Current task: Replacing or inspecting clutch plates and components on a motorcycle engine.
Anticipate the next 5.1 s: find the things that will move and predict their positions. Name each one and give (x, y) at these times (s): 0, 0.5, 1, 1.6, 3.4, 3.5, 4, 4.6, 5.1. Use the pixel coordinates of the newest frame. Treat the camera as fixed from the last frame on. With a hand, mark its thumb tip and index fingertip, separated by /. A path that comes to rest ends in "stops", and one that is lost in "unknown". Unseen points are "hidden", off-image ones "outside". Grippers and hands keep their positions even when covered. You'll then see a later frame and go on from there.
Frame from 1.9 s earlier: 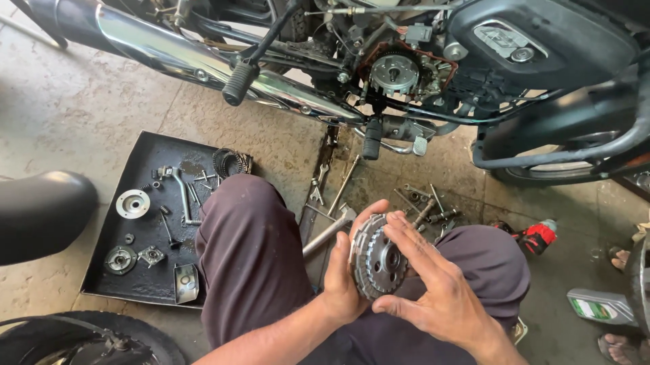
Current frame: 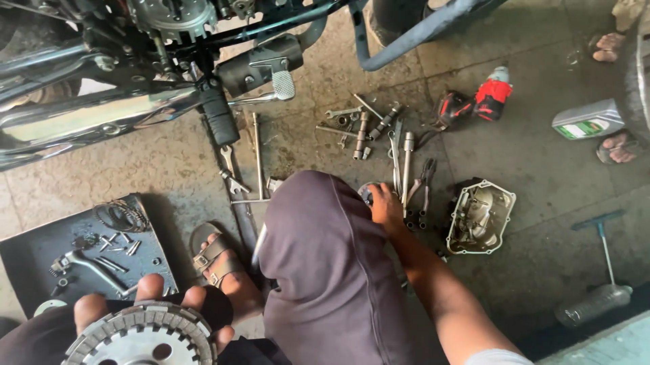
clutch hub with stacked friction plates: hidden (140, 357) outside outside outside outside outside outside outside
round silver clutch pressure plate: (370, 195) (439, 202) (416, 222) (450, 311) hidden outside outside outside outside
right hand: (370, 208)/(371, 186) (466, 203)/(447, 184) (424, 224)/(420, 185) (506, 285)/(445, 255) outside outside outside outside outside

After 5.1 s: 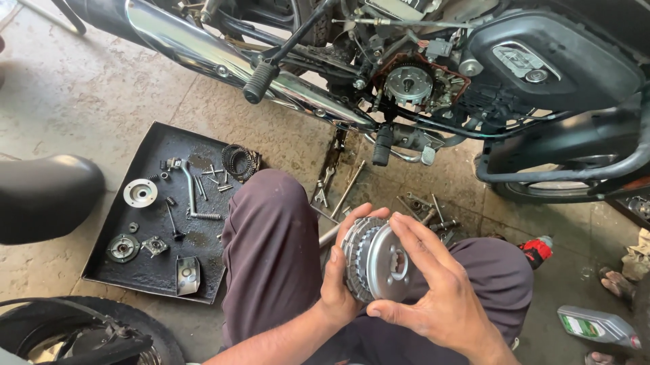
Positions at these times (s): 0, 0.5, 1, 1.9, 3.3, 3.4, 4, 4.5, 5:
clutch hub with stacked friction plates: (363, 259) (373, 266) (370, 261) (379, 283) (377, 278) (378, 279) (357, 278) (386, 275) (399, 218)
round silver clutch pressure plate: (389, 264) (388, 266) (379, 257) (376, 286) (374, 281) (375, 282) (354, 281) (381, 279) (398, 222)
left hand: (333, 251)/(366, 207) (350, 249)/(377, 213) (332, 233)/(360, 214) (340, 222)/(364, 250) (340, 219)/(365, 249) (341, 219)/(366, 249) (323, 215)/(352, 238) (339, 215)/(365, 239) (397, 198)/(381, 203)
right hand: (372, 316)/(397, 221) (375, 311)/(398, 221) (376, 285)/(388, 237) (410, 311)/(410, 270) (399, 295)/(409, 276) (399, 292)/(409, 274) (397, 309)/(412, 301) (426, 326)/(423, 298) (408, 230)/(392, 213)

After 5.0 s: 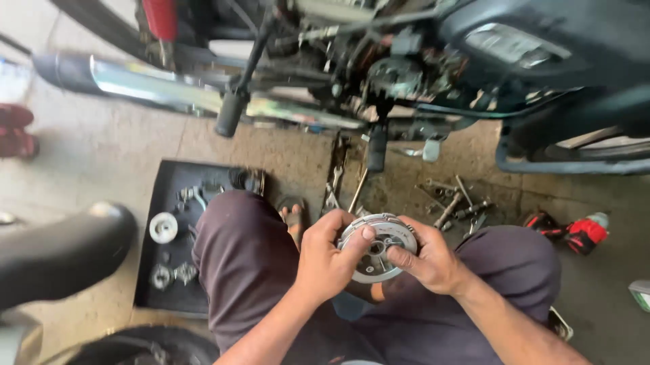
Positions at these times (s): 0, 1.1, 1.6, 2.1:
clutch hub with stacked friction plates: (378, 245) (282, 186) (274, 193) (265, 200)
round silver clutch pressure plate: (378, 250) (282, 191) (273, 199) (264, 207)
left hand: (367, 231)/(355, 234) (245, 175)/(255, 193) unknown
right hand: (391, 257)/(377, 235) (398, 86)/(402, 86) (389, 91)/(397, 93) (392, 84)/(400, 86)

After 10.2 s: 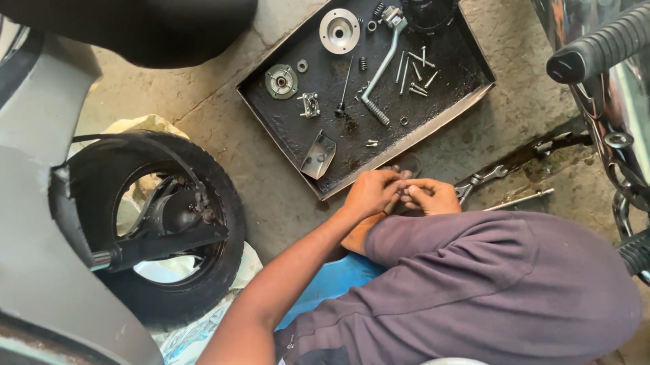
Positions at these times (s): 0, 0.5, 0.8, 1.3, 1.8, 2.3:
small metal washer: (403, 182) hidden hidden hidden hidden outside
left hand: (399, 182)/(398, 176) (332, 155)/(323, 150) (332, 152)/(323, 148) (332, 155)/(326, 149) (305, 162)/(303, 149) (311, 154)/(319, 148)
right hand: (413, 188)/(407, 184) (434, 212)/(432, 207) (428, 217)/(429, 209) (417, 227)/(424, 214) (479, 251)/(505, 235) outside

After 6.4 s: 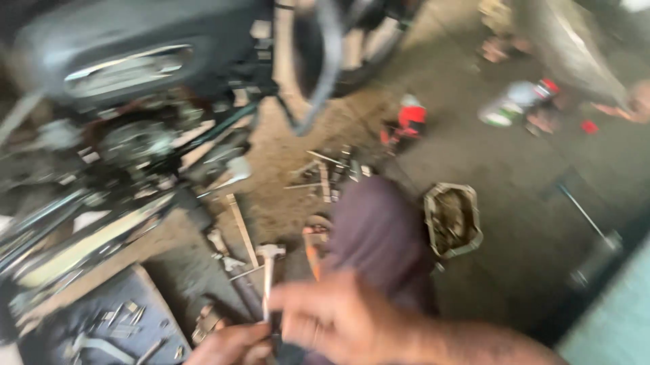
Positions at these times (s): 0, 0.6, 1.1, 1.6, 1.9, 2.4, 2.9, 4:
small metal washer: hidden hidden hidden outside (49, 240) (55, 229) (73, 226) hidden
right hand: (296, 316)/(289, 304) (277, 304)/(278, 318) outside (240, 229)/(251, 229) (163, 161)/(176, 164) (158, 141)/(172, 145) (247, 234)/(240, 236) (371, 269)/(376, 265)

